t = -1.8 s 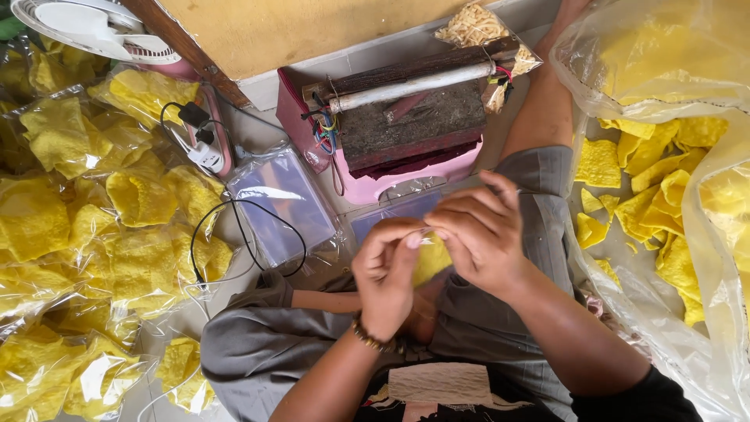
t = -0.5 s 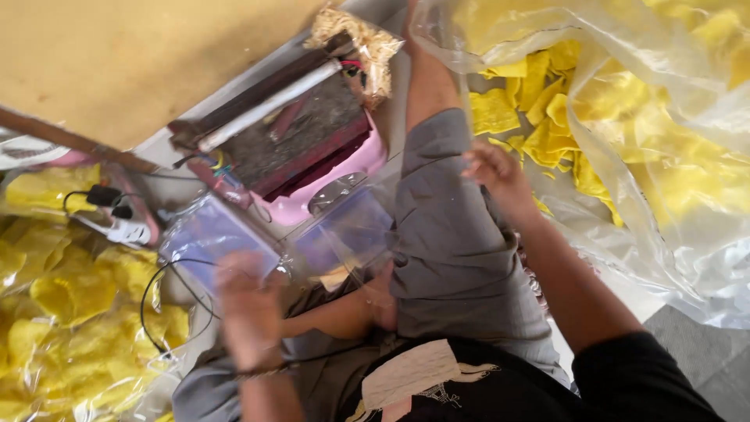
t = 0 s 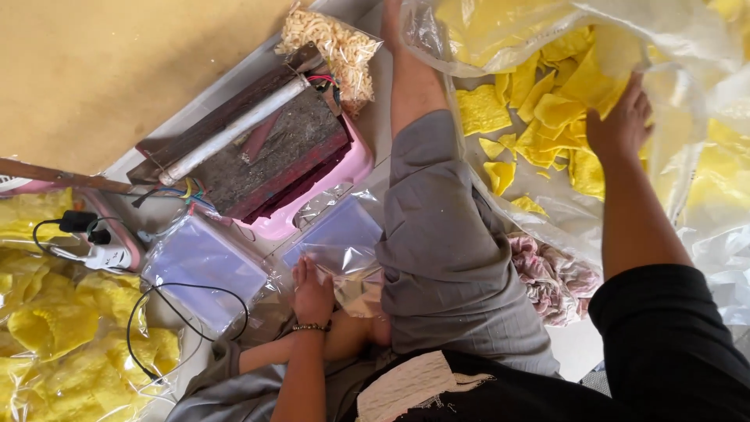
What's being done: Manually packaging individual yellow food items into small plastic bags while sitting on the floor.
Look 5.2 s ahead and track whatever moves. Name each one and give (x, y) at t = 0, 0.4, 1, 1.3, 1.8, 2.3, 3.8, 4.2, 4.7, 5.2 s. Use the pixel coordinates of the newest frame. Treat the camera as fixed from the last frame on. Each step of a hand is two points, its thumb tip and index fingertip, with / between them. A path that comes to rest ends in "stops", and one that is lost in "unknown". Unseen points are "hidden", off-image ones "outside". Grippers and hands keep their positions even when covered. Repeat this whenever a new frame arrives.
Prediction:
small clear plastic bag: (346, 270) (297, 271) (383, 322) (360, 343) (328, 371) (334, 371) (362, 311) (351, 363) (361, 371) (344, 364)
triangular yellow cracker: hidden (531, 141) (519, 156) (540, 159) (377, 402) (384, 403) (396, 225) (409, 211) (398, 233) (381, 336)
large clear sack of yellow crackers: (633, 123) (610, 123) stops
left hand: (328, 274)/(308, 256) (287, 280)/(256, 262) (437, 369)/(424, 321) (374, 359)/(375, 366) (298, 377)/(319, 352) (308, 378)/(294, 337) (340, 336)/(324, 307) (293, 347)/(290, 333) (316, 341)/(290, 303) (301, 332)/(315, 320)
right hand: (588, 111)/(638, 72) (526, 152)/(548, 113) (518, 188)/(534, 162) (554, 179)/(582, 151) (373, 356)/(359, 352) (382, 354)/(369, 349) (410, 240)/(407, 208) (434, 220)/(434, 194) (431, 247)/(429, 208) (410, 344)/(405, 340)

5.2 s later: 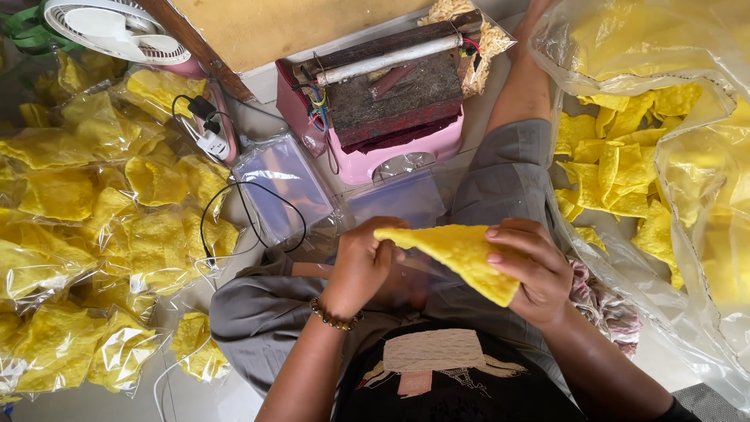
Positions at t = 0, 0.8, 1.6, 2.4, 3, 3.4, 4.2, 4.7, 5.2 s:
small clear plastic bag: (412, 275) (436, 258) (422, 288) (475, 294) (474, 308) (464, 315) (453, 284) (456, 300) (455, 312)
triangular yellow cracker: (463, 254) (441, 264) (425, 297) (470, 304) (460, 327) (450, 334) (444, 300) (441, 318) (444, 328)
curved yellow cracker: (627, 173) (627, 173) (633, 171) (555, 222) (522, 261) (488, 284) (473, 253) (471, 269) (469, 290)
left hand: (385, 237)/(402, 231) (428, 266)/(434, 224) (405, 296)/(409, 260) (469, 282)/(489, 262) (481, 299)/(481, 257) (478, 314)/(466, 266) (465, 269)/(444, 254) (462, 273)/(459, 263) (469, 274)/(462, 248)
right hand: (486, 268)/(487, 261) (441, 296)/(441, 264) (620, 201)/(628, 193) (622, 194)/(604, 183) (536, 222)/(515, 218) (490, 279)/(478, 255) (491, 245)/(476, 222) (490, 250)/(479, 250) (458, 264)/(449, 249)

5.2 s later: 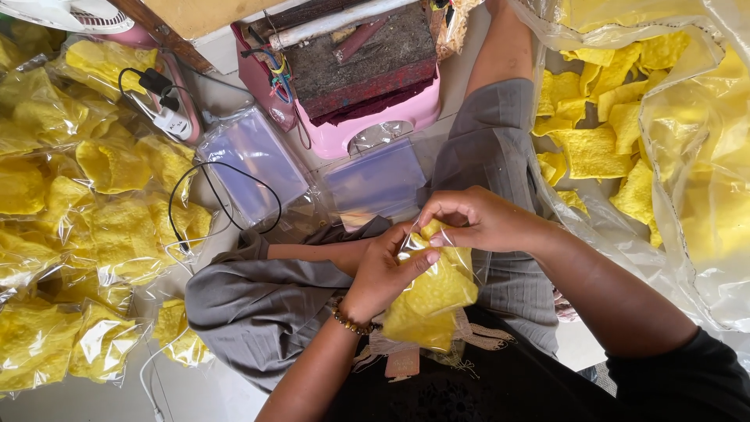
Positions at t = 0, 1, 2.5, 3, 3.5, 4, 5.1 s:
small clear plastic bag: (430, 291) (412, 272) (382, 270) (385, 259) (378, 236) (390, 237) (377, 89)
triangular yellow cracker: (420, 307) (409, 282) (378, 288) (382, 275) (372, 248) (384, 249) (376, 105)
curved yellow cracker: (443, 267) (425, 244) (388, 248) (392, 235) (383, 220) (394, 221) (376, 61)
left hand: (443, 251)/(436, 224) (417, 240)/(412, 210) (355, 219)/(353, 223) (321, 215)/(328, 210) (319, 208)/(329, 210) (324, 212)/(330, 217) (318, 55)/(319, 61)
right hand: (432, 241)/(423, 225) (428, 240)/(419, 237) (429, 203)/(411, 212) (443, 182)/(427, 186) (432, 192)/(424, 185) (447, 186)/(447, 190) (409, 19)/(408, 20)

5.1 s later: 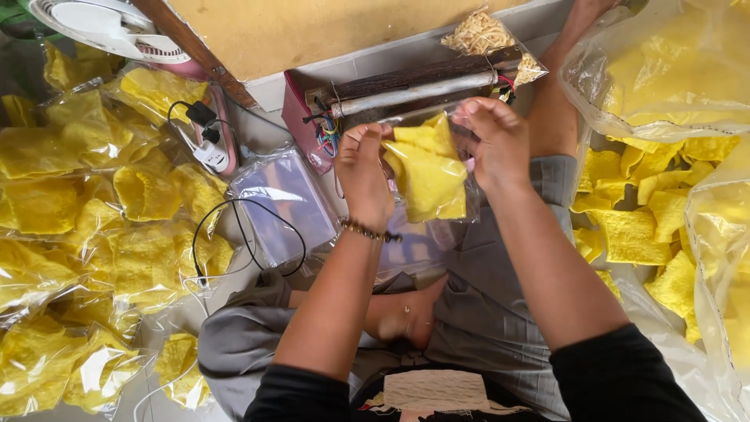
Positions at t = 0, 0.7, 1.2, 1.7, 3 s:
small clear plastic bag: (429, 166) (428, 160) (435, 230) (428, 350) hidden
triangular yellow cracker: (425, 182) (426, 172) (428, 241) (418, 374) hidden
curved yellow cracker: (431, 141) (429, 128) (444, 215) (435, 326) hidden
left hand: (375, 129)/(375, 134) (370, 116)/(372, 118) (404, 229)/(409, 234) (324, 367)/(333, 357) (250, 266)/(251, 241)
right hand: (470, 106)/(468, 105) (466, 93)/(469, 95) (456, 211)/(457, 189) (473, 367)/(466, 324) (548, 262)/(558, 223)

